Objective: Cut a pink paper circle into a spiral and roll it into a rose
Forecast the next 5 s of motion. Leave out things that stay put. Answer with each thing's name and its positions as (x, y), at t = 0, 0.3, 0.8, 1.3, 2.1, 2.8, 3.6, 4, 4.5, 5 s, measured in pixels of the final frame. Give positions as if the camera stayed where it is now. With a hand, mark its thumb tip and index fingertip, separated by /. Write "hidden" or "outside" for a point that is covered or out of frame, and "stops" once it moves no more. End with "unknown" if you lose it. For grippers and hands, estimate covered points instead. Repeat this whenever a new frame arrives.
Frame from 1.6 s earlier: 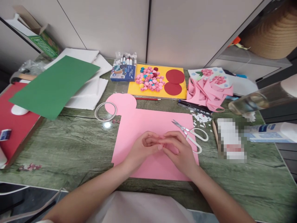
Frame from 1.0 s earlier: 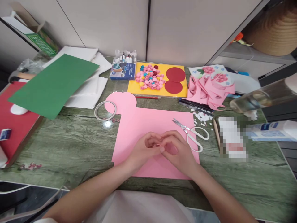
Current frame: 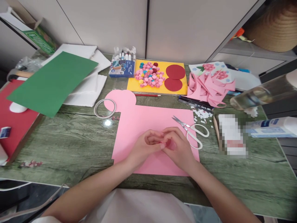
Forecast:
pink paper spiral: (164, 141) (157, 137) (159, 138) (160, 138) (162, 139) (161, 139) (161, 136) (165, 138) (162, 137) (158, 134)
left hand: (166, 145)/(162, 137) (163, 142)/(159, 135) (163, 141)/(157, 135) (162, 140)/(157, 135) (160, 142)/(161, 138) (160, 142)/(160, 137) (159, 137)/(153, 132) (164, 143)/(158, 136) (163, 142)/(160, 137) (161, 140)/(156, 134)
right hand: (161, 143)/(164, 144) (161, 144)/(158, 139) (162, 143)/(157, 139) (167, 141)/(165, 139) (166, 140)/(165, 141) (166, 141)/(164, 141) (167, 138)/(171, 145) (172, 136)/(176, 143) (170, 136)/(170, 139) (166, 140)/(166, 143)

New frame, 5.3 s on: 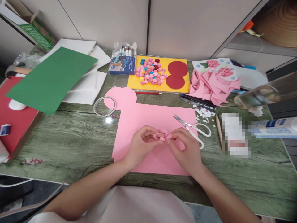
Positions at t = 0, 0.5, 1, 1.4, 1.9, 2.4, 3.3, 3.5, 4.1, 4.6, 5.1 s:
pink paper spiral: (162, 136) (160, 135) (158, 132) (158, 134) (159, 138) (159, 142) (160, 143) (163, 147) (165, 146) (164, 141) (163, 141)
left hand: (164, 142)/(157, 135) (164, 141)/(156, 134) (163, 141)/(157, 132) (164, 142)/(158, 130) (164, 149)/(161, 133) (166, 149)/(166, 141) (166, 145)/(167, 145) (166, 146)/(166, 145) (166, 147)/(166, 144) (165, 143)/(163, 142) (166, 143)/(163, 141)
right hand: (169, 138)/(170, 142) (168, 139)/(169, 142) (167, 140)/(162, 136) (166, 143)/(160, 137) (165, 148)/(158, 143) (167, 149)/(160, 146) (166, 147)/(160, 142) (166, 146)/(161, 143) (165, 144)/(166, 146) (164, 144)/(165, 143) (164, 143)/(165, 143)

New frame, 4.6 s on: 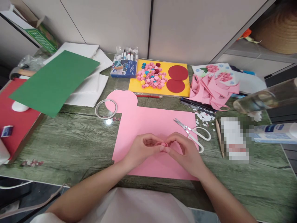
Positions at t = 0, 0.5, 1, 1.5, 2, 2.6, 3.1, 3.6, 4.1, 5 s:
pink paper spiral: (164, 145) (163, 145) (159, 143) (158, 140) (165, 143) (159, 145) (158, 148) (160, 146) (152, 143) (162, 137)
left hand: (165, 147)/(164, 145) (166, 146)/(163, 145) (162, 145)/(161, 144) (161, 140)/(159, 141) (166, 147)/(162, 145) (165, 149)/(163, 151) (162, 153)/(165, 151) (163, 144)/(163, 145) (155, 134)/(156, 135) (158, 137)/(159, 135)
right hand: (164, 147)/(165, 147) (165, 147)/(165, 147) (165, 146)/(163, 146) (166, 147)/(167, 150) (173, 142)/(175, 147) (167, 145)/(166, 148) (163, 148)/(161, 151) (166, 149)/(156, 137) (156, 148)/(152, 152) (167, 141)/(166, 136)

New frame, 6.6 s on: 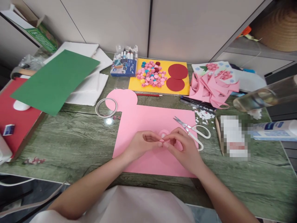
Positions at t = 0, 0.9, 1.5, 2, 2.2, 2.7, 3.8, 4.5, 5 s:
left hand: (163, 144)/(162, 141) (160, 138)/(161, 138) (162, 142)/(158, 135) (162, 144)/(160, 137) (161, 145)/(161, 136) (159, 146)/(162, 136) (158, 147)/(163, 140) (161, 145)/(161, 134) (160, 143)/(160, 133)

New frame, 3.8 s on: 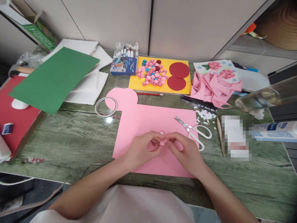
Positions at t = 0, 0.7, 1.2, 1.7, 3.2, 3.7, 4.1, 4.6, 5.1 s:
left hand: (159, 147)/(164, 141) (161, 146)/(161, 134) (161, 143)/(160, 133) (162, 144)/(162, 134) (164, 146)/(160, 135) (165, 147)/(162, 136) (165, 147)/(161, 138) (167, 149)/(165, 140) (164, 143)/(164, 138)

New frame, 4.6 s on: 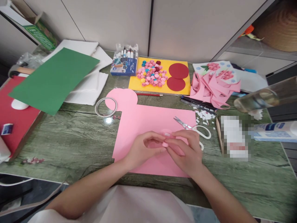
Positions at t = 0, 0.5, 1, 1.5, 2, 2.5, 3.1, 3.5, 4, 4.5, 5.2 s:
pink paper spiral: (166, 139) (164, 137) (162, 134) (164, 139) (163, 136) (163, 140) (163, 137) (161, 140) (163, 136) stops
left hand: (167, 149)/(165, 140) (164, 143)/(164, 138) (163, 140)/(163, 136) (164, 143)/(164, 140) (164, 144)/(164, 140) (164, 146)/(164, 142) (164, 145)/(163, 140) (160, 143)/(162, 142) (164, 145)/(164, 140) (162, 142)/(163, 140) (164, 145)/(164, 140)

